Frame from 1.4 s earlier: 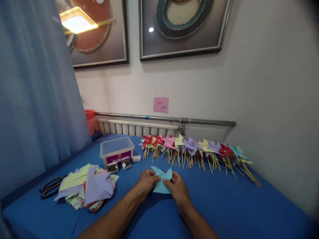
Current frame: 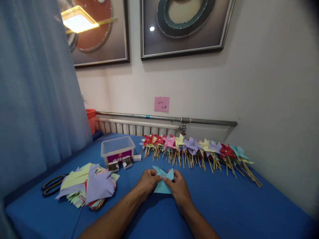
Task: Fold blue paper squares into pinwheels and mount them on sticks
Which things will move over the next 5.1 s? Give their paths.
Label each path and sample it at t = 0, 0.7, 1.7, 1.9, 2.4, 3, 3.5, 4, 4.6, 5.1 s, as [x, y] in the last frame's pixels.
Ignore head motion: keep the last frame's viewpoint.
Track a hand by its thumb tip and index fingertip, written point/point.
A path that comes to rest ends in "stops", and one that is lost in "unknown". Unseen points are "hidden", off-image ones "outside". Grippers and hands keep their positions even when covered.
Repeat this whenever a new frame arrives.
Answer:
light blue paper pinwheel: [163, 179] [162, 181] [162, 182] [162, 181] [162, 182] [156, 172] [158, 172] [159, 173] [160, 173] [163, 177]
right hand: [163, 176]/[167, 172] [161, 179]/[164, 173] [161, 180]/[164, 174] [162, 177]/[164, 173] [163, 177]/[166, 172] [160, 185]/[159, 175] [162, 176]/[161, 182] [163, 176]/[163, 183] [164, 172]/[166, 172] [162, 175]/[161, 177]

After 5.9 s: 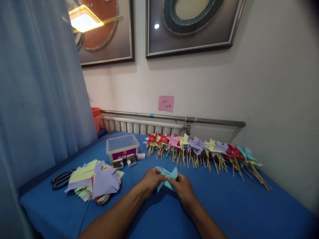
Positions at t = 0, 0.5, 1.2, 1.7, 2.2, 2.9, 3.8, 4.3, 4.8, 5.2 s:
small open box of pins: [132, 161] [137, 163] [145, 167] [143, 168] [140, 164] [142, 170] [142, 168] [139, 166] [135, 163] [135, 163]
left hand: [170, 178]/[164, 179] [139, 163]/[139, 162] [141, 164]/[142, 165] [138, 166]/[139, 168] [135, 162]/[137, 165] [138, 170]/[140, 172] [137, 164]/[138, 166] [144, 169]/[144, 171] [148, 177]/[149, 179] [147, 179]/[151, 181]

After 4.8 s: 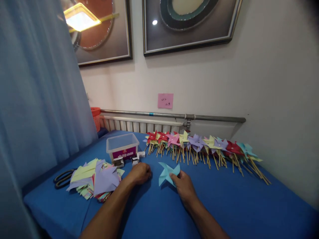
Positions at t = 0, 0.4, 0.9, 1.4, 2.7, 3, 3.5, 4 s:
left hand: [149, 174]/[150, 177] [148, 176]/[152, 178] [149, 174]/[151, 176] [150, 175]/[153, 176] [165, 173]/[167, 176] stops

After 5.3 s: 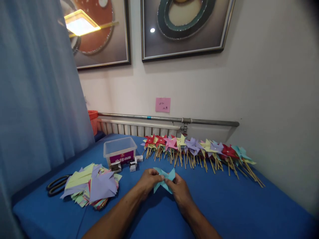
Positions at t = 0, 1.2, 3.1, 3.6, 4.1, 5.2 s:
light blue paper pinwheel: [164, 179] [164, 180] [161, 183] [160, 185] [161, 184] [166, 179]
left hand: [165, 176]/[161, 178] [166, 180]/[164, 181] [138, 147]/[138, 150] [126, 148]/[123, 149] [123, 142]/[122, 143] [141, 160]/[145, 160]
right hand: [163, 176]/[163, 173] [162, 177]/[161, 175] [161, 180]/[160, 180] [161, 183]/[160, 183] [161, 181]/[160, 181] [165, 176]/[165, 175]

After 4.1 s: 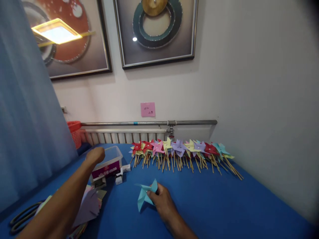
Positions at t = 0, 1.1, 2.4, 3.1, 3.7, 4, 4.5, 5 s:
light blue paper pinwheel: [147, 193] [152, 187] hidden [154, 186] [154, 185] [154, 185] [154, 184] [159, 180]
wooden stick: hidden [127, 166] hidden hidden hidden hidden hidden [151, 192]
left hand: [106, 153]/[106, 155] [126, 170]/[130, 170] [151, 189]/[148, 195] [150, 189]/[148, 194] [151, 190]/[149, 195] [153, 188]/[148, 195] [155, 188]/[149, 196] [150, 194]/[147, 198]
right hand: [147, 191]/[146, 191] [150, 184]/[151, 183] unknown

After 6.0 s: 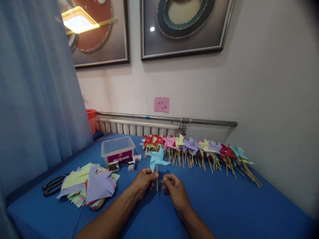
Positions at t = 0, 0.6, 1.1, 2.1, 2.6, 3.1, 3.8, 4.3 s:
left hand: [161, 174]/[156, 176] [158, 169]/[151, 174] [153, 164]/[149, 170] [158, 170]/[152, 174] [149, 160]/[145, 163] [154, 166]/[150, 171] [151, 165]/[149, 170] [157, 171]/[154, 173]
right hand: [162, 176]/[164, 178] [156, 181]/[159, 185] [157, 182]/[159, 186] [156, 183]/[158, 187] [157, 183]/[158, 187] [156, 183]/[158, 187] [156, 183]/[158, 187] [160, 181]/[161, 184]

